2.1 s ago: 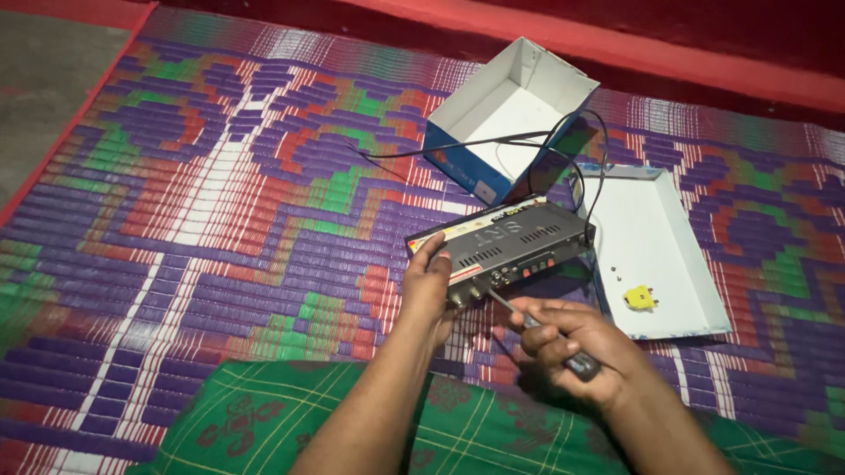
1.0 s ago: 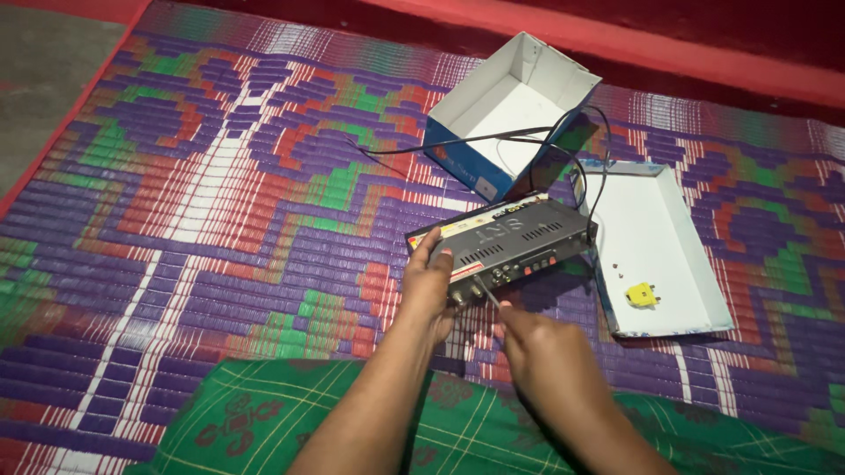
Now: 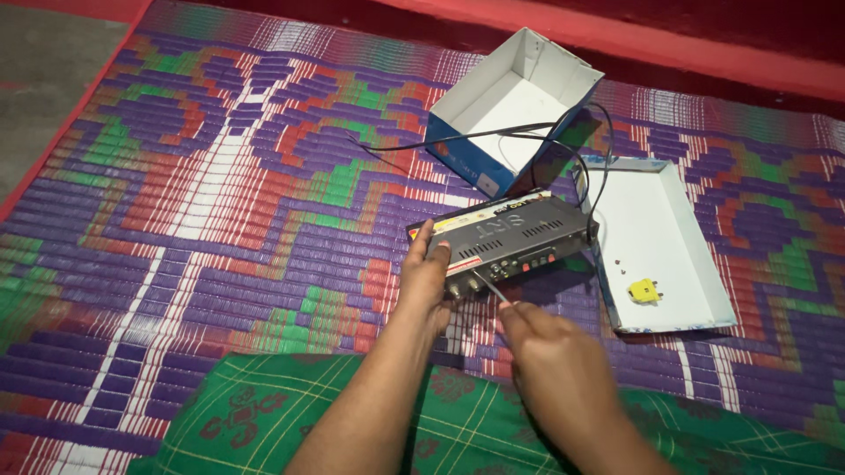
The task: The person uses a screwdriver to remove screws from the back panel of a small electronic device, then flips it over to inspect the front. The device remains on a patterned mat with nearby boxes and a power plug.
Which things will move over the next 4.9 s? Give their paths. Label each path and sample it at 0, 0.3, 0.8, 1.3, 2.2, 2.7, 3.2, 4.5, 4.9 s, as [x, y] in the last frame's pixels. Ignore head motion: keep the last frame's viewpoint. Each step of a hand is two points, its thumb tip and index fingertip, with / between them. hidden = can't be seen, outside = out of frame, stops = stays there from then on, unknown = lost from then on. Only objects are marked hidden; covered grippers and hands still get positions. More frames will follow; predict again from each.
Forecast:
black set-top box with cord: [500, 241] [500, 241] [517, 247] [506, 239] stops
screwdriver: [503, 301] [497, 307] [536, 312] [538, 295] [516, 307] [513, 305] [510, 301] [525, 327] [515, 314]
left hand: [447, 242]/[433, 218] [451, 248]/[433, 223] [457, 246]/[438, 220] [435, 234]/[442, 223] [450, 234]/[445, 233] [447, 234]/[444, 234] [447, 233]/[445, 234] [451, 238]/[449, 219] [451, 238]/[445, 216]
right hand: [527, 354]/[506, 311] [509, 330]/[496, 314] [533, 297]/[519, 279] [539, 312]/[541, 274] [525, 327]/[524, 306] [522, 327]/[522, 301] [518, 327]/[518, 302] [528, 313]/[517, 311] [509, 323]/[518, 314]

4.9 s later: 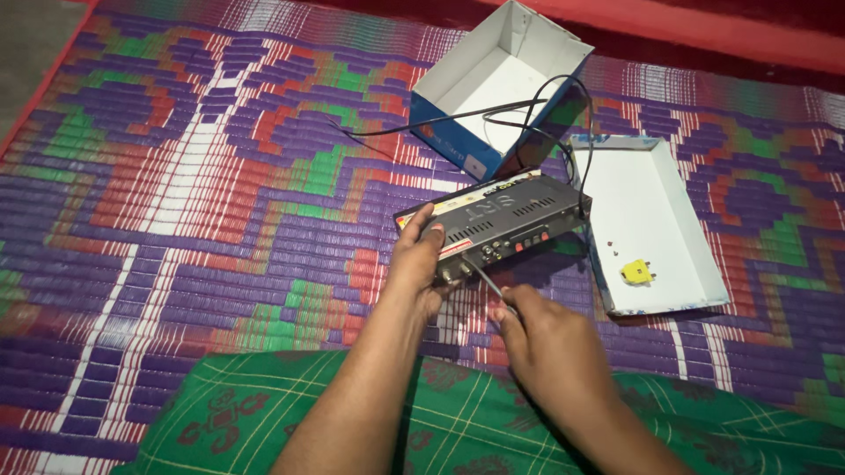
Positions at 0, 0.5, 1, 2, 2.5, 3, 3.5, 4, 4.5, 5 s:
black set-top box with cord: [492, 226] [491, 224] [491, 222] [487, 221] [489, 221] [487, 222] [485, 220] [476, 225] [460, 233] [455, 221]
screwdriver: [506, 302] [485, 291] [484, 288] [493, 292] [478, 276] [487, 285] [494, 301] [532, 284] [569, 217] [555, 219]
left hand: [439, 227]/[433, 204] [443, 227]/[440, 207] [443, 231]/[443, 213] [440, 230]/[439, 214] [451, 232]/[448, 216] [448, 236]/[445, 222] [447, 233]/[445, 223] [425, 226]/[425, 211] [386, 218]/[385, 213] [452, 259]/[409, 192]
right hand: [500, 312]/[509, 302] [499, 322]/[499, 321] [494, 324]/[494, 319] [490, 300]/[485, 289] [496, 323]/[493, 285] [488, 301]/[478, 280] [492, 300]/[471, 282] [526, 262]/[504, 262] [557, 227]/[555, 209] [543, 233]/[543, 208]

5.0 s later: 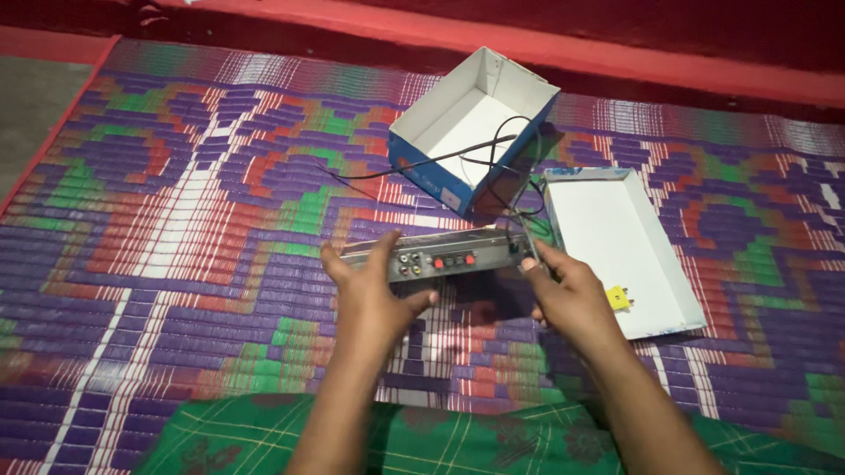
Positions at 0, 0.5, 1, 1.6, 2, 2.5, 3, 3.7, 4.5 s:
black set-top box with cord: [437, 256] [432, 257] [436, 257] [435, 257] [435, 259] [435, 260] [433, 259] [441, 291] [445, 301]
screwdriver: [535, 251] [559, 249] [523, 296] [520, 295] [520, 295] [523, 309] [540, 309] [567, 270] [508, 260]
left hand: [435, 294]/[392, 229] [401, 268]/[416, 244] [411, 277]/[419, 249] [411, 275]/[421, 248] [406, 269]/[421, 247] [404, 267]/[418, 250] [404, 268]/[417, 249] [408, 298]/[421, 284] [423, 314]/[430, 300]
right hand: [523, 265]/[523, 240] [548, 262]/[555, 234] [523, 307]/[518, 275] [523, 305]/[517, 278] [523, 305]/[514, 277] [522, 300]/[505, 300] [537, 291]/[510, 286] [541, 288]/[550, 274] [511, 294]/[525, 266]

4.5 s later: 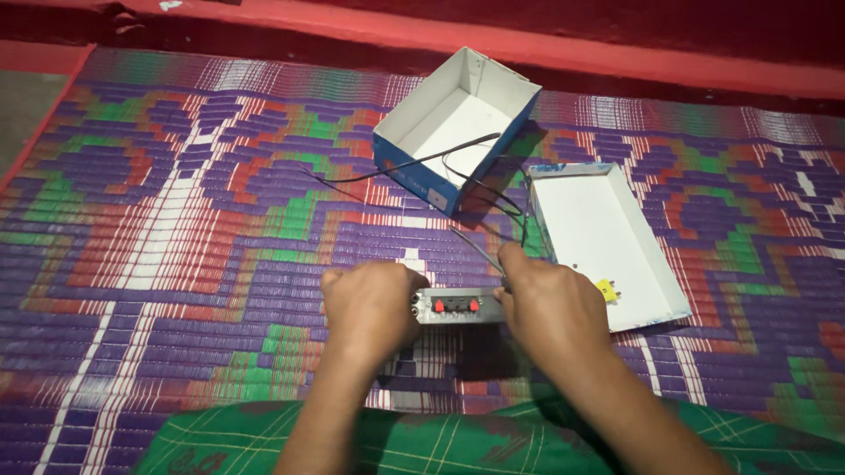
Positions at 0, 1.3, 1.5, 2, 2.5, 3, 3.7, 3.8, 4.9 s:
screwdriver: [494, 261] [583, 268] [584, 254] [551, 252] [577, 250] [574, 234] [567, 220] [565, 222] [542, 243]
left hand: [412, 318]/[418, 304] [423, 298]/[446, 275] [426, 306]/[448, 276] [428, 302]/[451, 282] [425, 300]/[438, 273] [431, 304]/[436, 272] [463, 319]/[452, 281] [469, 322]/[461, 279] [470, 324]/[457, 284]
right hand: [498, 295]/[511, 267] [589, 284]/[593, 250] [597, 267]/[613, 243] [550, 260]/[555, 231] [565, 250]/[571, 216] [573, 233]/[608, 196] [594, 218]/[637, 175] [594, 216]/[639, 175] [549, 243]/[587, 219]

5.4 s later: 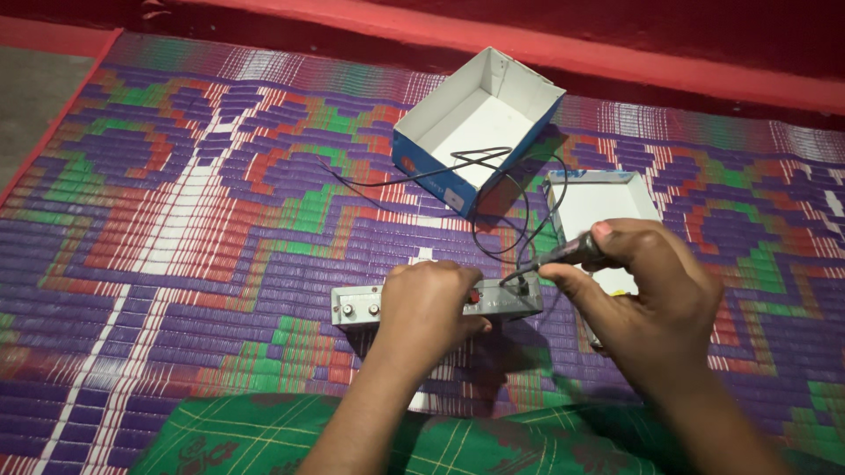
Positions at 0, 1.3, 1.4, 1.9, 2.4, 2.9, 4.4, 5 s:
right hand: [552, 267]/[596, 244] [606, 270]/[584, 225] [583, 263]/[587, 210] [566, 274]/[587, 256] [582, 274]/[574, 230] [571, 268]/[586, 217] [499, 291]/[506, 279] [500, 292]/[509, 280]

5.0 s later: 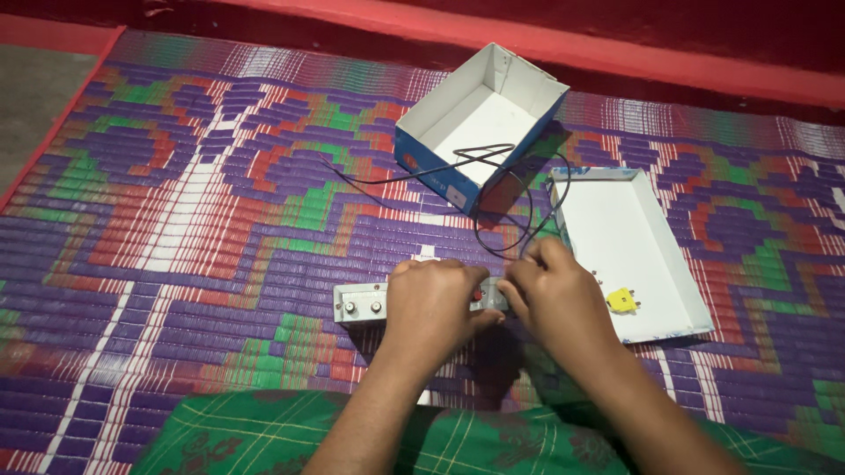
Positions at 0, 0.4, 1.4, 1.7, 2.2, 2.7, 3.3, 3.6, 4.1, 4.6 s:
right hand: [502, 287]/[512, 274] [497, 286]/[514, 275] [602, 233]/[605, 220] [600, 246]/[607, 229] [597, 246]/[612, 224] [597, 244]/[613, 227] [595, 247]/[611, 229] [590, 247]/[608, 226] [622, 274]/[595, 252] [592, 262]/[596, 211]

